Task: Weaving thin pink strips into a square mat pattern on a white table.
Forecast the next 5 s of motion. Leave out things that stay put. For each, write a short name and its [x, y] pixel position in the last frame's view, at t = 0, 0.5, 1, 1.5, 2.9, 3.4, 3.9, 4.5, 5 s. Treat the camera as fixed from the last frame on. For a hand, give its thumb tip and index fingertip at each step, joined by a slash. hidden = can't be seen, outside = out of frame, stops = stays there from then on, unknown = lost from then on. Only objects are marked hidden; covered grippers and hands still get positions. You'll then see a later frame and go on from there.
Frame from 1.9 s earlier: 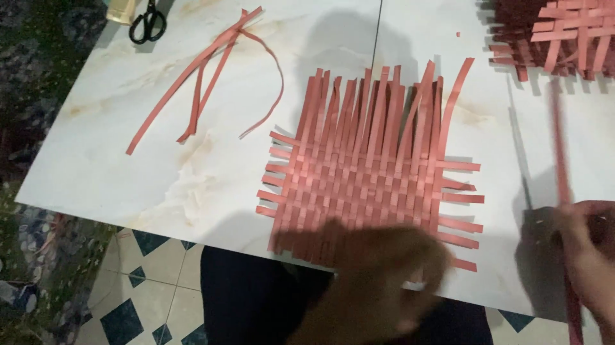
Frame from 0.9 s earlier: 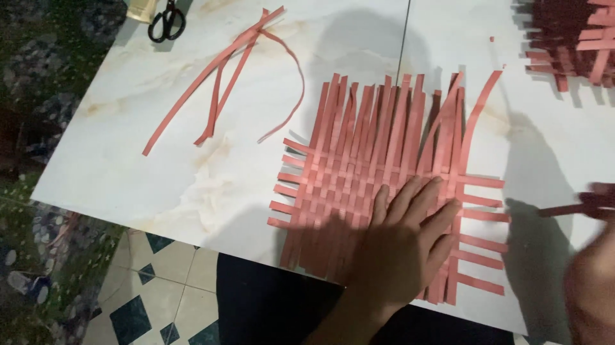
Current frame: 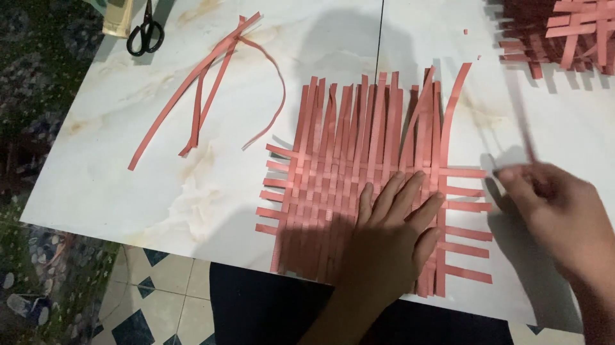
single pink strip: [530, 153] [506, 168] [502, 168] [538, 183] [528, 187] [521, 194] [529, 193] [529, 195] [538, 198]
left hand: [435, 231]/[440, 199] [454, 245]/[436, 197] [448, 244]/[433, 197] [455, 244]/[437, 197] [383, 223]/[420, 192] [390, 207]/[410, 201] [396, 211]/[398, 214] [379, 221]/[413, 203] [338, 217]/[357, 194]
right hand: [501, 177]/[495, 184] [483, 201]/[484, 221] [476, 201]/[486, 229] [494, 211]/[486, 228] [488, 227]/[481, 232] [485, 229]/[477, 239] [484, 229]/[482, 239] [490, 239]/[484, 248] [494, 235]/[500, 261]

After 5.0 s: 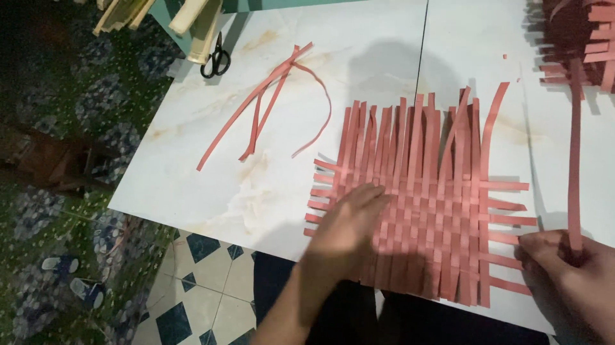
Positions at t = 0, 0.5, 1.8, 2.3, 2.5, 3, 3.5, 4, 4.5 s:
single pink strip: [574, 211] [571, 209] [553, 205] [552, 202] [551, 201] [540, 196] [535, 202] [557, 205] [580, 211]
left hand: [378, 215]/[395, 198] [459, 248]/[434, 197] [484, 257]/[472, 202] [500, 237]/[471, 219] [489, 232]/[472, 207] [485, 230]/[468, 205] [490, 235]/[471, 207] [492, 235]/[477, 208] [483, 231]/[480, 206]
right hand: [529, 245]/[534, 269] [526, 238]/[521, 259] [521, 235]/[520, 261] [519, 229]/[533, 265] [522, 232]/[542, 267] [515, 235]/[527, 263] [514, 233]/[524, 262] [528, 239]/[563, 260] [546, 241]/[533, 254]

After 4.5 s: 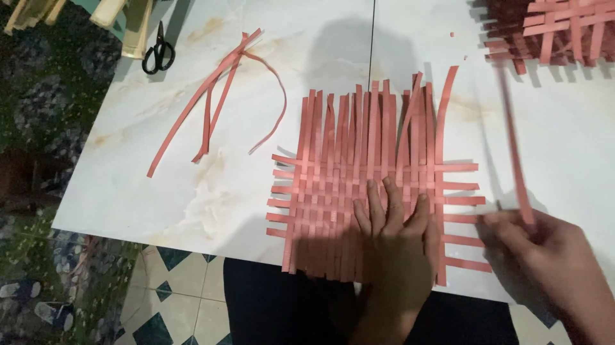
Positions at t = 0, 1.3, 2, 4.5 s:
pink woven mat: [367, 187] [366, 195] [367, 193] [360, 202]
single pink strip: [521, 190] [510, 172] [522, 203] [537, 196]
left hand: [434, 220]/[430, 195] [442, 255]/[423, 196] [444, 255]/[422, 197] [406, 280]/[386, 228]
right hand: [493, 221]/[483, 235] [508, 242]/[507, 239] [478, 241]/[480, 247] [498, 253]/[525, 257]

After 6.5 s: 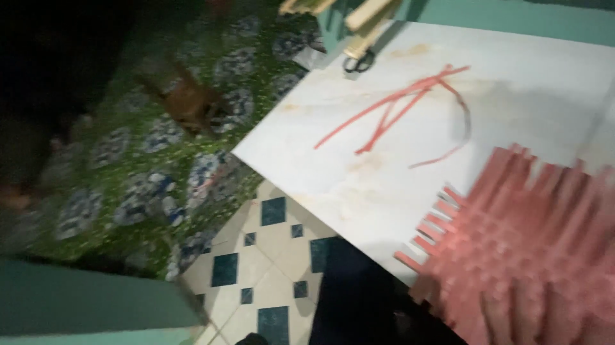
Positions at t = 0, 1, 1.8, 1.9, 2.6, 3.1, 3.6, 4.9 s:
pink woven mat: hidden [533, 268] [540, 272] [539, 271] [540, 272] [537, 272] [552, 257] [552, 247]
single pink strip: hidden hidden [519, 301] [518, 298] [511, 300] [597, 337] outside hidden

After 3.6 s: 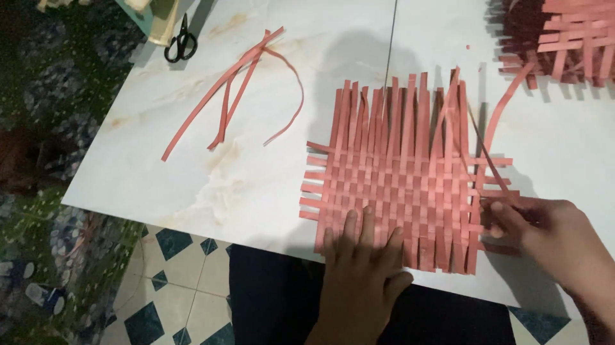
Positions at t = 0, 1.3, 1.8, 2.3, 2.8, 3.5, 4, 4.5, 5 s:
pink woven mat: [402, 180] [399, 172] [399, 172] [399, 172] [377, 173] [356, 177] [360, 179] [357, 175] [360, 162]
single pink strip: [500, 182] hidden hidden hidden hidden hidden [474, 273] [511, 201] [484, 217]

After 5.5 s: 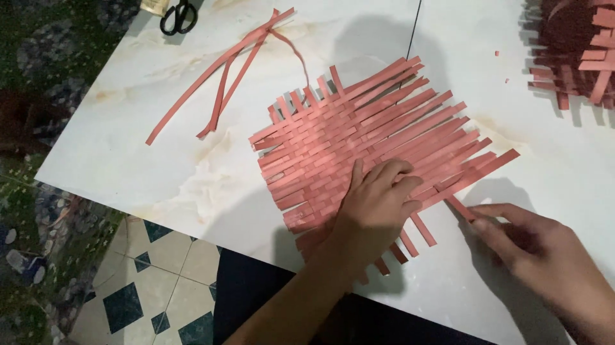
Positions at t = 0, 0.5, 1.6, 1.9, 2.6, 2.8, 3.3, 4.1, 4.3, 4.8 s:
single pink strip: [468, 216] [477, 215] [466, 202] [465, 197] [459, 199] stops
left hand: [416, 201]/[418, 186] [419, 202]/[414, 188] [420, 209]/[421, 171] [420, 205]/[418, 182] [402, 175]/[419, 160] [406, 169]/[417, 158] [400, 180]/[416, 152] [393, 176]/[416, 155] [400, 178]/[410, 150] [398, 177]/[411, 158]
right hand: [478, 226]/[466, 219] [484, 221]/[477, 219] [474, 207]/[469, 216] [462, 196]/[473, 211] [465, 205]/[463, 217] [475, 206]/[466, 209] [477, 209]/[475, 231] [484, 208]/[473, 226] [483, 206]/[473, 223] [481, 208]/[468, 225]

